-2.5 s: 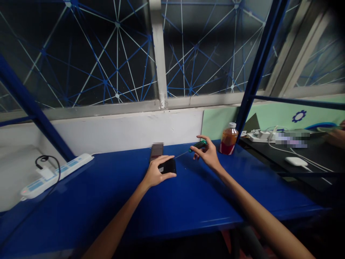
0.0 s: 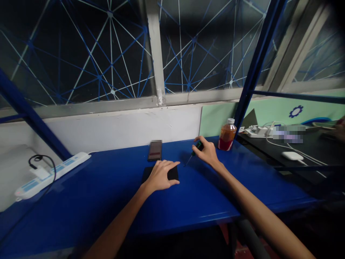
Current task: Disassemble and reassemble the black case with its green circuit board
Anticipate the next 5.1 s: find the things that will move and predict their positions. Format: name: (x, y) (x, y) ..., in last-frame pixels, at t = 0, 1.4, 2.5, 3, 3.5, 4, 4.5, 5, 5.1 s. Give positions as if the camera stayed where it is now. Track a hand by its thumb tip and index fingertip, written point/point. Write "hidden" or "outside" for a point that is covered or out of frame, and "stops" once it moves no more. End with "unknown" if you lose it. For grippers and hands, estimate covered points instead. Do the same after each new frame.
left hand: (180, 183)/(181, 163) (179, 170)/(179, 171) (179, 171)/(180, 171) (180, 170)/(179, 171) (180, 169)/(178, 170) (180, 170)/(179, 167) (181, 184)/(177, 154) (180, 182)/(178, 156) (181, 182)/(179, 157)

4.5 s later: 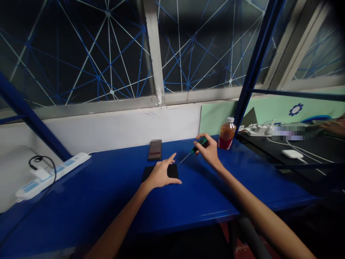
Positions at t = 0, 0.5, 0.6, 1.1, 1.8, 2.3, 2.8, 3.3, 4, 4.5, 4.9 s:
black case: (161, 173) (160, 173) (160, 173) (162, 165) stops
left hand: (181, 183)/(177, 154) (180, 182)/(178, 155) (181, 181)/(178, 156) (177, 168)/(173, 151) stops

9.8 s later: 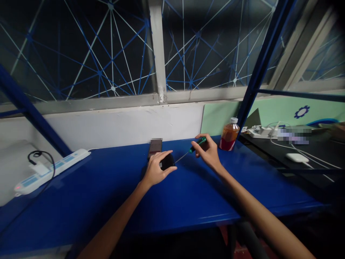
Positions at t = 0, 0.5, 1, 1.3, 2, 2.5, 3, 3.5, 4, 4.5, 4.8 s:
black case: (162, 164) (161, 164) (161, 164) (161, 165) (162, 166) (162, 165) (162, 167) (162, 167) (163, 167) (161, 173) (160, 173)
left hand: (177, 167)/(173, 151) (175, 165)/(173, 150) (176, 166)/(173, 151) (176, 167)/(174, 152) (177, 168)/(175, 154) (177, 167)/(174, 153) (178, 170)/(176, 154) (178, 170)/(176, 154) (179, 171)/(177, 155) (182, 180)/(181, 161) (182, 182)/(182, 164)

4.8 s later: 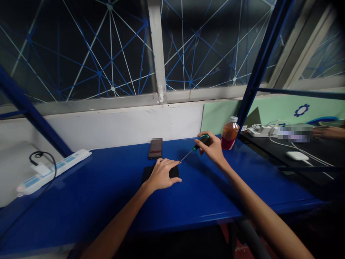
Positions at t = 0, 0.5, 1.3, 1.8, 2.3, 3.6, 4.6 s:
black case: (161, 173) (161, 172) (161, 173) (160, 173) (161, 173) (157, 181) (159, 183)
left hand: (183, 181)/(182, 163) (181, 178)/(181, 161) (182, 178)/(181, 160) (177, 177)/(179, 162) (177, 176)/(179, 161) (171, 166)/(164, 162) (164, 160)/(157, 162)
right hand: (196, 140)/(198, 137) (194, 142)/(197, 138) (194, 142)/(197, 139) (194, 145)/(195, 141) stops

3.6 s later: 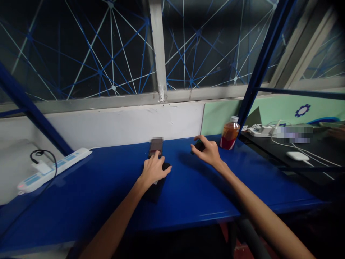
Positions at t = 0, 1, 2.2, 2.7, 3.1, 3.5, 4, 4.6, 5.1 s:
black case: (157, 181) (159, 182) (158, 176) (157, 173) stops
left hand: (171, 165)/(164, 162) (164, 159)/(157, 161) (168, 157)/(163, 167) (173, 160)/(169, 165) (173, 186)/(174, 165) (179, 175)/(177, 162) (179, 169)/(178, 168) (178, 166)/(179, 169) (179, 179)/(178, 160)

